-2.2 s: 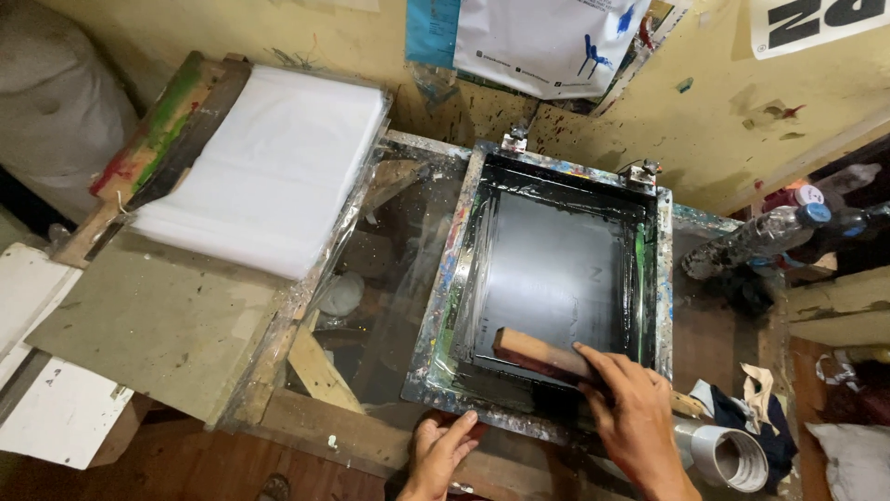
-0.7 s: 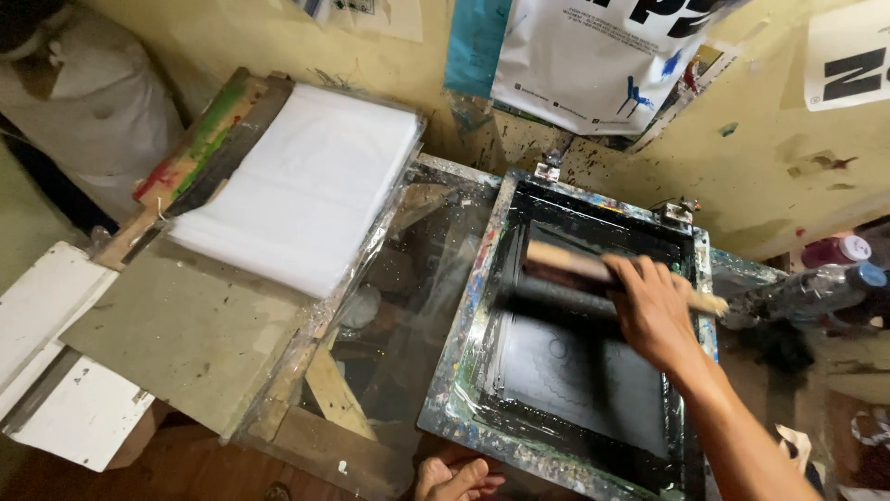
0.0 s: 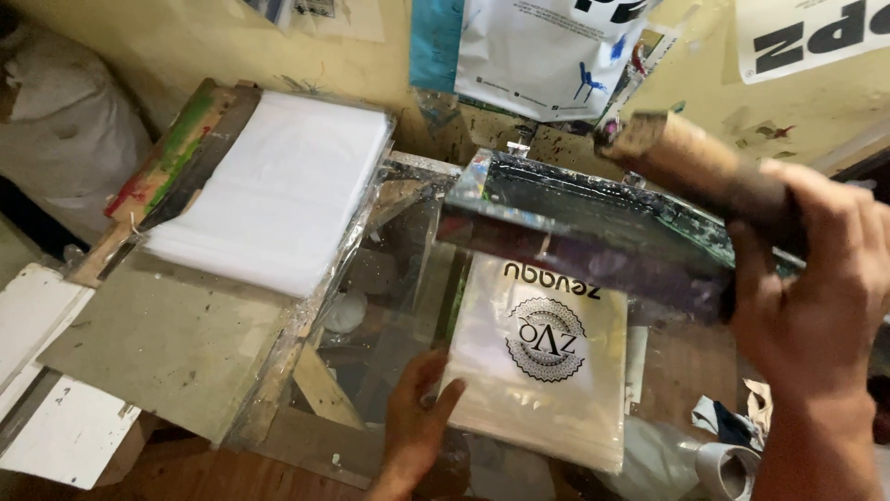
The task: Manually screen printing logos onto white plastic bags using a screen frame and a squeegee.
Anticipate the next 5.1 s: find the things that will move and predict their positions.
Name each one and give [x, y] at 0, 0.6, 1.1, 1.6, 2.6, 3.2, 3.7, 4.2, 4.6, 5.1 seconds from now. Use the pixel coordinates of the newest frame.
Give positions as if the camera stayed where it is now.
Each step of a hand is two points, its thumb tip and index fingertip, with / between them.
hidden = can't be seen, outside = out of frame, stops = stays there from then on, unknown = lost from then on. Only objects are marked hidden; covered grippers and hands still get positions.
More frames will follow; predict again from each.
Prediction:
wooden squeegee: [758, 195] [772, 167] [769, 170] [768, 173] [757, 169] [757, 177] [760, 174] [757, 174] [751, 173] [747, 174]
clear plastic bag with logo: [542, 348] [542, 348] [542, 348] [547, 345] [344, 352] [308, 353] [289, 408] hidden hidden hidden
left hand: [460, 385]/[446, 360] [456, 390]/[454, 387] [462, 395]/[457, 374] [477, 396]/[475, 379] [210, 363]/[209, 353] [263, 408]/[197, 408] [484, 298]/[452, 270] [486, 278]/[466, 259] [496, 331]/[484, 293] [495, 327]/[481, 290]
right hand: [744, 227]/[773, 180] [750, 201]/[783, 140] [742, 204]/[775, 143] [743, 207]/[774, 148] [740, 213]/[772, 151] [745, 213]/[771, 155] [746, 213]/[770, 152] [745, 211]/[770, 152] [736, 216]/[768, 157] [732, 216]/[766, 158]

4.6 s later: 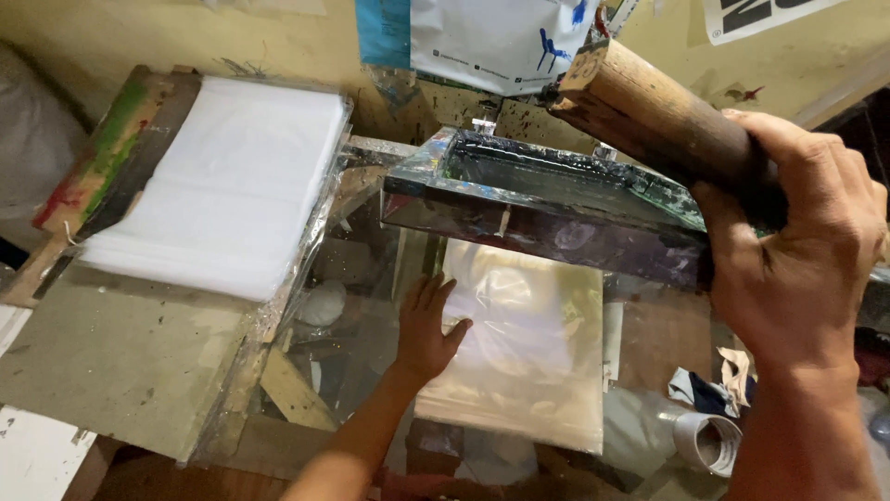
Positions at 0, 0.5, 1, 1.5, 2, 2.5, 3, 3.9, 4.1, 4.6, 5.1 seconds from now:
wooden squeegee: [716, 146] [712, 147] [712, 148] [714, 152] [715, 153] [707, 180] [698, 203] [643, 309] [620, 344] [587, 198] [550, 181]
paint-stained screen printing frame: [577, 198] [574, 199] [570, 200] [570, 201] [568, 201] [567, 210] [564, 222] [554, 261] [545, 276] [537, 294] [539, 290]
left hand: [469, 319]/[454, 282] [467, 316]/[450, 279] [435, 368]/[417, 330] [443, 376]/[429, 343] [441, 374]/[430, 339] [435, 370]/[426, 338] [429, 369]/[427, 341] [445, 399]/[438, 345] [452, 418]/[440, 413] [445, 423]/[430, 415] [442, 417]/[424, 415]
right hand: [702, 194]/[733, 127] [698, 193]/[732, 129] [699, 195]/[735, 133] [696, 194]/[733, 132] [699, 197]/[734, 133] [693, 215]/[723, 161] [682, 230]/[711, 182] [645, 322]/[649, 289] [621, 357]/[613, 317] [578, 217]/[571, 181] [542, 195]/[532, 171]

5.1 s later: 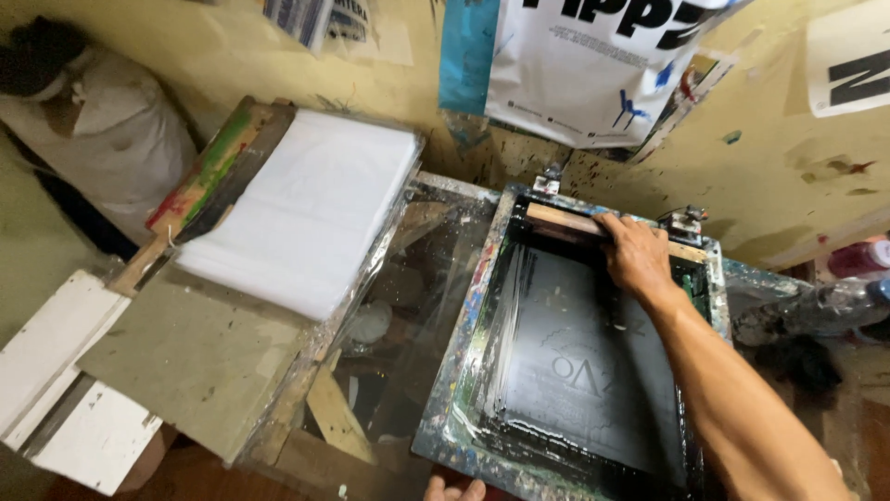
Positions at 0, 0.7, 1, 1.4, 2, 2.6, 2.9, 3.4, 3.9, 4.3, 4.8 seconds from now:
wooden squeegee: [615, 235] [607, 443] [614, 442] [601, 441] [595, 402] [608, 246] [649, 357] [837, 280] [878, 230] [866, 236] [867, 238]
paint-stained screen printing frame: [591, 348] [586, 347] [587, 345] [578, 343] [578, 343] [575, 346] [592, 332] [638, 275] [644, 255] stops
left hand: [475, 464]/[456, 458] [471, 474]/[436, 475] [475, 472]/[443, 482] [472, 468]/[448, 474] [471, 469]/[455, 486] [471, 472]/[466, 479] [485, 477]/[442, 470] [490, 418]/[466, 380] [470, 430]/[462, 410] [478, 423]/[476, 413] [498, 436]/[509, 434]
right hand: [604, 249]/[596, 223] [594, 443]/[577, 415] [601, 452]/[588, 411] [593, 459]/[580, 408] [585, 419]/[574, 372] [598, 269]/[592, 229] [643, 370]/[636, 332] [831, 317]/[867, 279] [854, 266]/outside [850, 274]/[883, 241] [849, 285]/outside

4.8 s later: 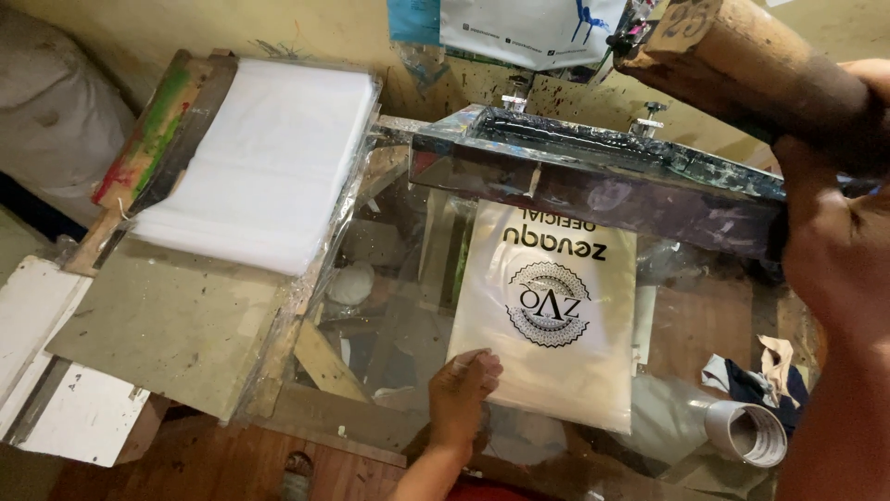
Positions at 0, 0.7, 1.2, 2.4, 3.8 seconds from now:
wooden squeegee: [807, 90] [788, 119] [741, 211] [579, 163] [572, 282]
paint-stained screen printing frame: [608, 174] [601, 180] [598, 210] [563, 268] [555, 264]
clear plastic bag with logo: [547, 309] [347, 290] [288, 316] hidden hidden
left hand: [481, 357]/[492, 355] [230, 337]/[236, 320] [202, 394]/[130, 417] [481, 412]/[451, 411] [472, 400]/[452, 420]
right hand: [791, 143]/[829, 89] [777, 162]/[808, 108] [743, 229]/[757, 187] [569, 175]/[560, 153] [572, 294]/[548, 257]

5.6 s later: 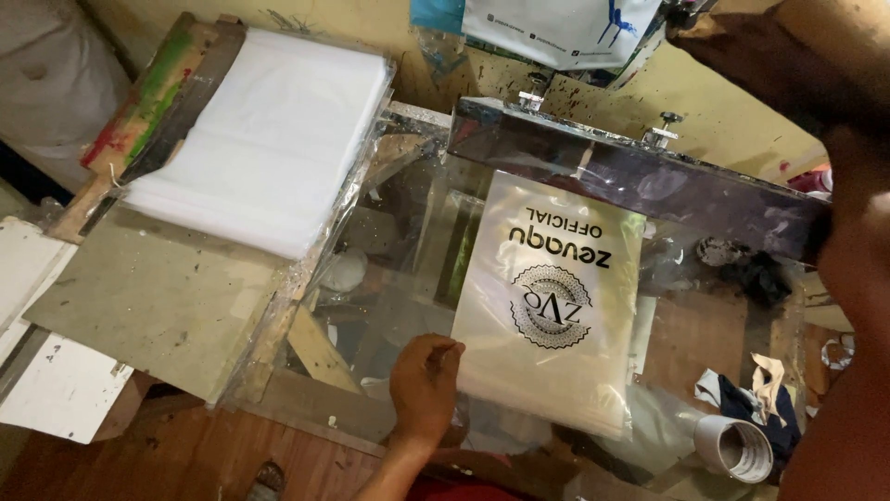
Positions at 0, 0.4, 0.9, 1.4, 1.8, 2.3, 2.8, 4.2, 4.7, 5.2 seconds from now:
wooden squeegee: [820, 63] [835, 69] [837, 103] [715, 312] [626, 237] [601, 185] [587, 364] [600, 180] [700, 303] [788, 96]
paint-stained screen printing frame: [633, 174] [636, 174] [631, 187] [608, 233] [572, 267] [568, 272] [570, 273] [570, 273] [600, 225] [634, 189]
clear plastic bag with logo: [551, 303] [557, 306] [365, 284] [309, 285] [309, 285] hidden hidden hidden hidden hidden
left hand: [460, 349]/[459, 350] [485, 359]/[490, 349] [247, 312]/[234, 295] [469, 405]/[439, 339] [477, 411]/[433, 414] [475, 415]/[447, 419] [472, 402]/[454, 413] [475, 398]/[458, 413] [532, 395]/[513, 344] [466, 374]/[446, 345]
right hand: [826, 162]/[815, 126] [836, 205]/[819, 170] [826, 168]/[859, 117] [719, 320]/[725, 294] [620, 256]/[615, 221] [591, 201]/[585, 177] [578, 364]/[562, 341] [594, 197]/[577, 156] [702, 317]/[709, 274] [810, 218]/[807, 169]

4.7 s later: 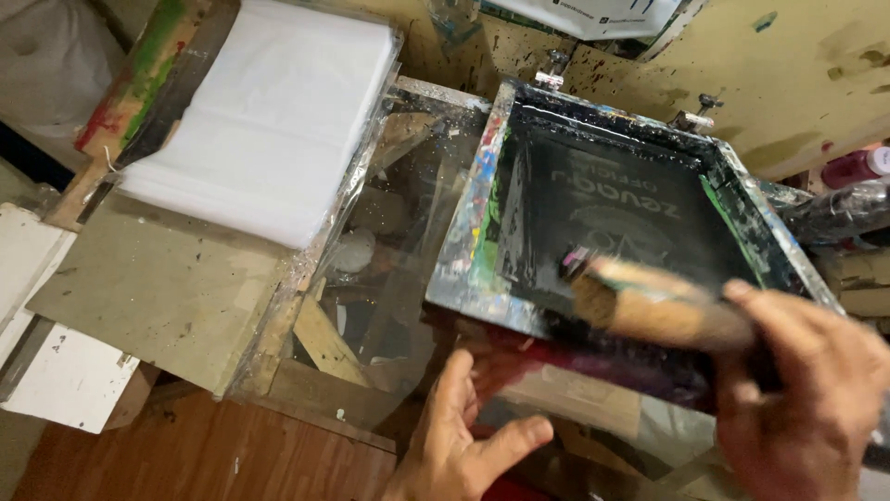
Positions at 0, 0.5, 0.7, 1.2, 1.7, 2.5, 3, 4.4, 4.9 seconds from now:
wooden squeegee: [730, 323] [847, 78] [862, 117] [798, 280] [655, 250] [622, 188] [598, 366] [619, 162] [742, 304]
paint-stained screen printing frame: [619, 230] [655, 180] [648, 180] [637, 226] [586, 259] [583, 268] [582, 258] [579, 271] [619, 232]
left hand: [538, 421]/[519, 358] [470, 376]/[449, 344] [469, 374]/[450, 346] [504, 390]/[482, 345] [483, 419]/[443, 400] [482, 416]/[449, 406] [477, 404]/[455, 410] [482, 410]/[456, 415] [532, 419]/[483, 359]
right hand: [732, 337]/[744, 292] [861, 221]/[862, 165] [880, 175]/[876, 155] [795, 292]/[822, 249] [658, 279]/[644, 233] [608, 202]/[604, 178] [590, 373]/[572, 342] [600, 186]/[594, 138] [751, 333]/[753, 276]

